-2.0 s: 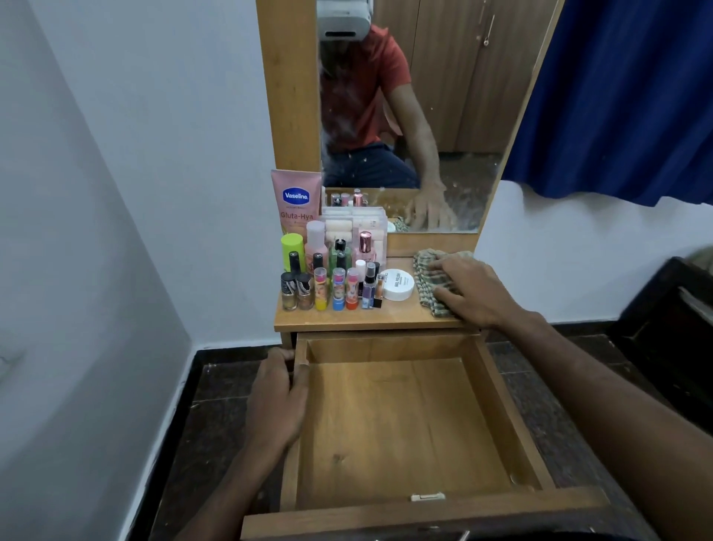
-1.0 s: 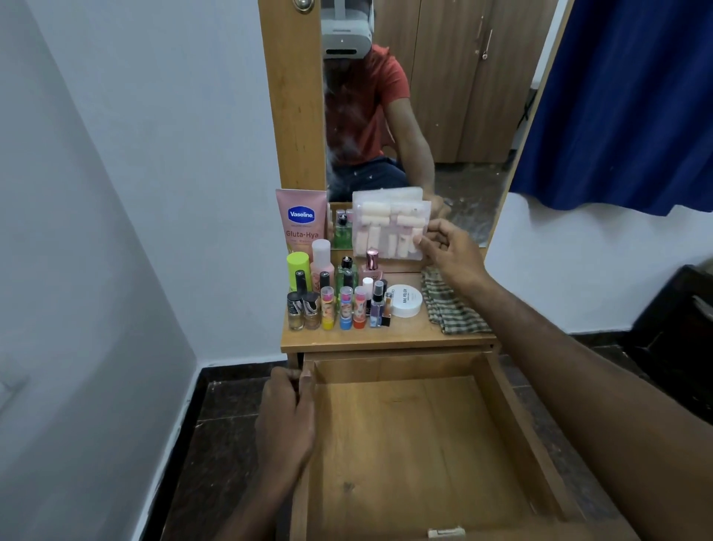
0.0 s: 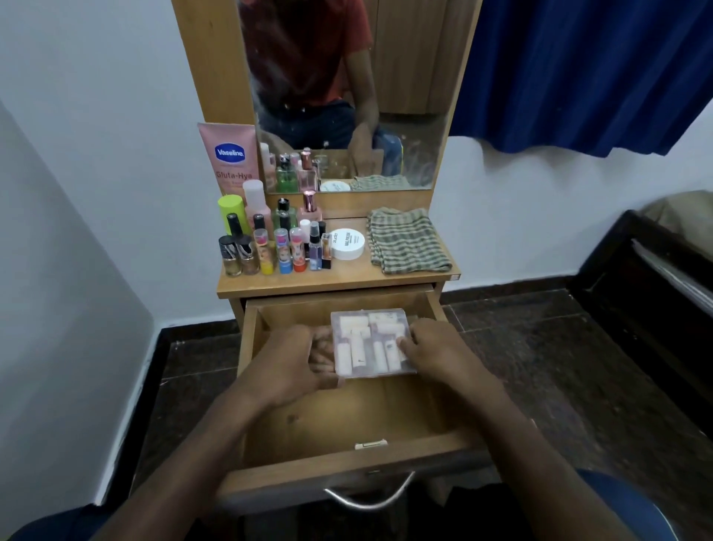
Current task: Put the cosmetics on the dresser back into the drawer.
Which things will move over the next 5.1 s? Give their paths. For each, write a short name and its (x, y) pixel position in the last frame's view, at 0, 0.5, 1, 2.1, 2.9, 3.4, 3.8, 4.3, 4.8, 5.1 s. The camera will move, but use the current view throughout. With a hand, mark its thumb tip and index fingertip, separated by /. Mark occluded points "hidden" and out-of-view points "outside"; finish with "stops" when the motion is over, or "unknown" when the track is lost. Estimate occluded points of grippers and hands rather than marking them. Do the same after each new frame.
clear plastic case of false nails: (371, 342) (383, 344) (387, 334) (382, 335) stops
pink Vaseline lotion tube: (232, 173) (232, 173) (232, 173) (235, 165) (231, 165) (168, 123) (228, 175) (315, 379) (281, 376) (280, 383)
left hand: (343, 381)/(351, 335) (354, 370)/(360, 361) (358, 358)/(371, 347) (223, 154)/(203, 140) (220, 137)/(199, 117) (103, 66)/(103, 64) (152, 92)/(155, 95) (287, 314)/(283, 318) (263, 321)/(268, 321) (276, 333)/(279, 331)
right hand: (395, 334)/(399, 338) (385, 360)/(395, 341) (369, 365)/(382, 343) (358, 345)/(361, 341) (357, 347)/(360, 342) (358, 345)/(358, 339) (357, 341)/(358, 337) (321, 361)/(333, 345) (295, 362)/(304, 353) (287, 391)/(290, 368)

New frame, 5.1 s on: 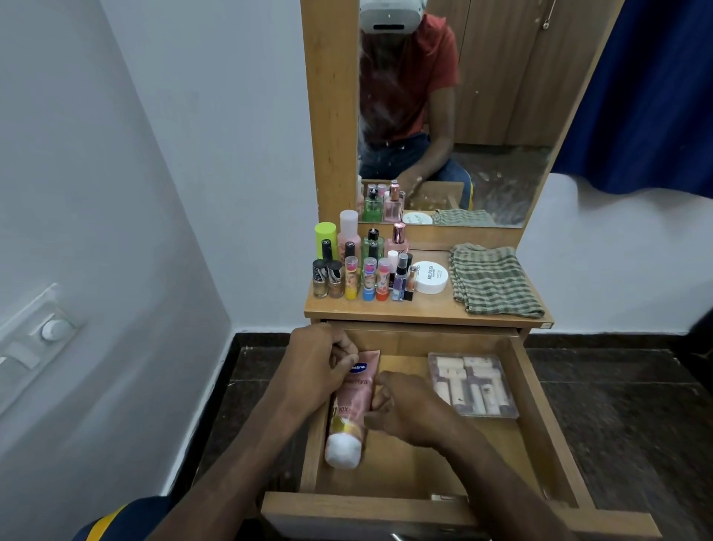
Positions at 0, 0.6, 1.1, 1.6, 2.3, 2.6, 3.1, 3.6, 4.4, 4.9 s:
pink Vaseline lotion tube: (353, 408) (349, 420) (348, 429) (354, 425) (351, 415) stops
neon yellow-green bottle: (325, 236) (325, 236) (325, 236) (325, 236) (325, 236) (325, 236) (308, 230) (358, 321) (387, 377) (389, 372)
pink bottle with white cap: (349, 232) (349, 232) (349, 232) (349, 232) (349, 232) (345, 232) (343, 205) (402, 279) (418, 387) (414, 384)
left hand: (354, 358)/(358, 356) (376, 368)/(378, 365) (381, 378)/(383, 368) (388, 372)/(383, 373) (300, 225)/(303, 213) (294, 234)/(319, 222) (308, 227)/(294, 213) (363, 305)/(354, 282) (394, 356)/(389, 343) (385, 396)/(393, 349)
right hand: (359, 418)/(363, 394) (372, 411)/(366, 405) (362, 418)/(365, 422) (371, 410)/(375, 416) (365, 283)/(369, 274) (346, 221)/(347, 203) (353, 191)/(358, 179) (431, 246)/(431, 231) (415, 363)/(412, 337) (419, 416)/(403, 362)

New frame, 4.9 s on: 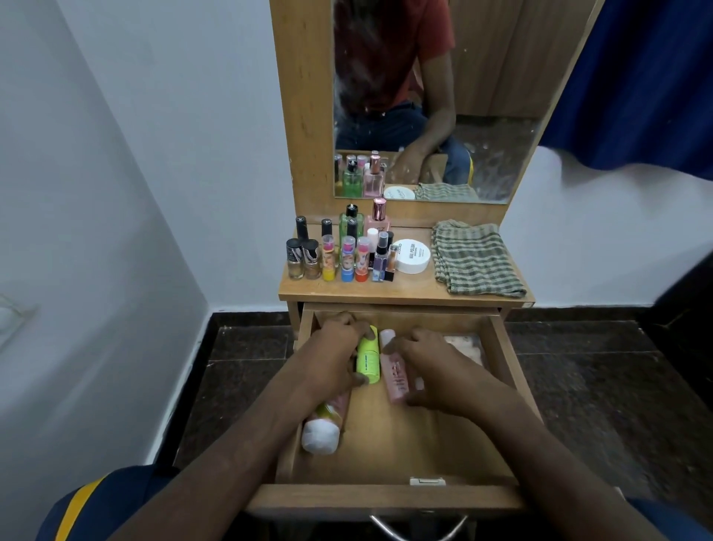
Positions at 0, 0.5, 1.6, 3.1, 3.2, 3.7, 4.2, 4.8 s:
green perfume bottle: (351, 223) (351, 223) (357, 243) (414, 449) (414, 449) (408, 442) (387, 442) (387, 443)
pink perfume bottle with metallic cap: (379, 219) (379, 219) (433, 261) (374, 438) (378, 440) (371, 439) (361, 442) (358, 433)
left hand: (364, 379)/(373, 331) (353, 195)/(351, 194) (364, 206)/(364, 193) (353, 364)/(361, 363) (360, 372)/(368, 370) (361, 429)/(371, 401) (360, 421)/(360, 410) (334, 213)/(333, 209)
right hand: (399, 398)/(383, 344) (404, 211)/(404, 199) (444, 244)/(442, 227) (374, 413)/(367, 389) (377, 418)/(372, 392) (425, 451)/(414, 406) (399, 450)/(395, 407) (381, 260)/(376, 250)

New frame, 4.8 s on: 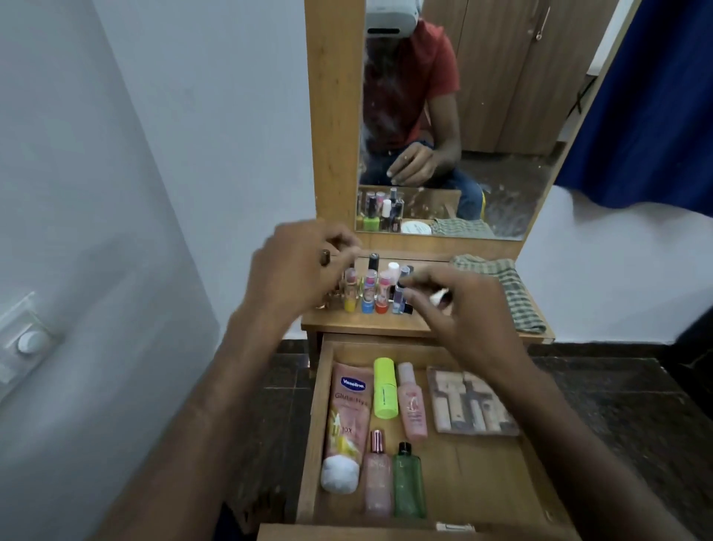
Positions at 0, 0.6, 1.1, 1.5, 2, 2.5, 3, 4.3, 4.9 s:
beige nail polish with black cap: hidden hidden (327, 216) (425, 420) (458, 470) (504, 513) (517, 507) stops
yellow nail polish with black cap: hidden hidden (360, 223) (451, 384) (500, 476) (539, 511) (554, 510) stops
left hand: (360, 249)/(359, 245) (330, 251)/(330, 246) (317, 178)/(319, 168) (436, 378)/(437, 375) (469, 438)/(471, 424) (520, 495)/(518, 473) (497, 464)/(488, 499) (380, 240)/(376, 241) (371, 234)/(361, 235)
right hand: (405, 295)/(400, 285) (343, 257)/(336, 250) (375, 195)/(369, 182) (457, 347)/(446, 344) (497, 444)/(487, 437) (552, 493)/(539, 484) (523, 437)/(515, 435) (388, 263)/(393, 257) (395, 243)/(396, 248)

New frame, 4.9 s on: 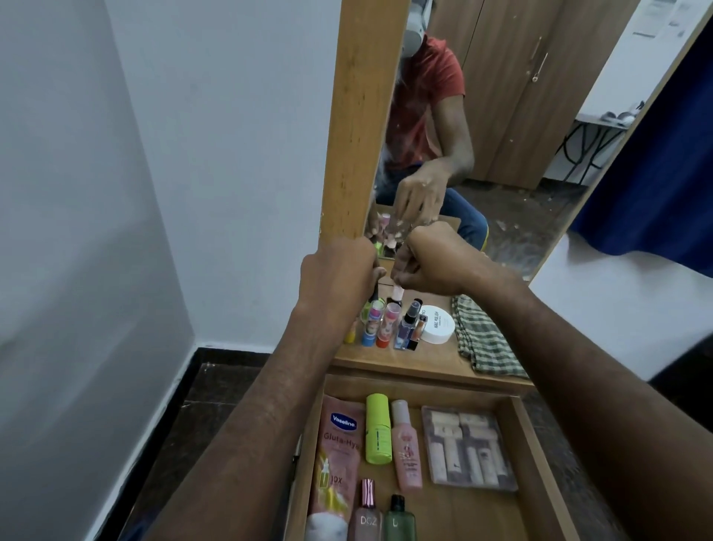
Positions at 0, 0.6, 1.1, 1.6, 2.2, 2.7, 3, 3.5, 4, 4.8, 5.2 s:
lime green nail polish with black cap: (372, 302) (430, 288) outside outside outside stops
dark nail polish with white cap: (396, 297) (472, 345) (526, 540) outside stops
round white nail polish remover tub: (436, 325) (436, 325) (436, 325) (436, 325) (436, 325) (437, 326) (451, 315) (458, 522) (443, 536) stops
gold glitter nail polish with dark cap: (317, 317) (317, 317) (317, 317) (317, 317) (317, 317) (317, 317) (317, 317) (317, 317) (317, 317) (317, 317) (303, 312)
left hand: (381, 262)/(369, 262) (437, 221)/(432, 228) (501, 502)/(496, 491) outside (497, 536)/outside (419, 456)/(409, 472) (418, 444)/(403, 452) (423, 412)/(412, 417) (439, 413)/(427, 414) (320, 323)/(315, 288) (312, 318)/(296, 294)
right hand: (404, 273)/(405, 280) (495, 324)/(494, 320) (536, 519)/(537, 510) (537, 538)/(535, 513) (501, 478)/(502, 466) (442, 333)/(450, 321) (435, 331)/(453, 311) outside/(460, 490) (440, 471)/(455, 464) (351, 309)/(356, 271) (323, 318)/(331, 303)

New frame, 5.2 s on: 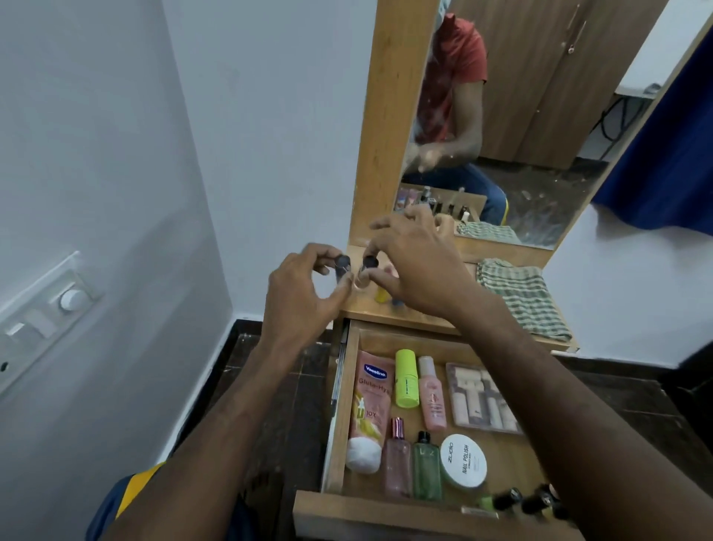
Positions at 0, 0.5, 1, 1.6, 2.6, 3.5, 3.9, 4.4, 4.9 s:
gold glitter nail polish with dark cap: (342, 271) (478, 398) (517, 448) (541, 469) stops
bronze glitter nail polish with dark cap: (367, 271) (518, 421) (547, 455) (559, 473) stops
small purple spray bottle: (435, 289) (435, 289) (435, 289) (435, 289) (437, 283) (491, 443) (521, 485) (543, 504) (528, 490)
dark red nail polish with black cap: (447, 274) (447, 274) (447, 274) (447, 274) (463, 276) (522, 458) (540, 479) (537, 469) (537, 469)
left hand: (350, 276)/(336, 255) (479, 413)/(483, 384) (512, 457)/(521, 432) (522, 471)/(526, 440) (439, 285)/(428, 275) (504, 427)/(498, 415) (529, 466)/(523, 449) (549, 484)/(538, 468) (443, 321)/(443, 307)
right hand: (361, 275)/(367, 263) (518, 419)/(521, 409) (549, 463)/(538, 434) (533, 393)/(532, 387) (469, 270)/(464, 263) (524, 449)/(525, 440) (549, 479)/(542, 463) (543, 425)/(545, 428) (500, 363)/(497, 352)

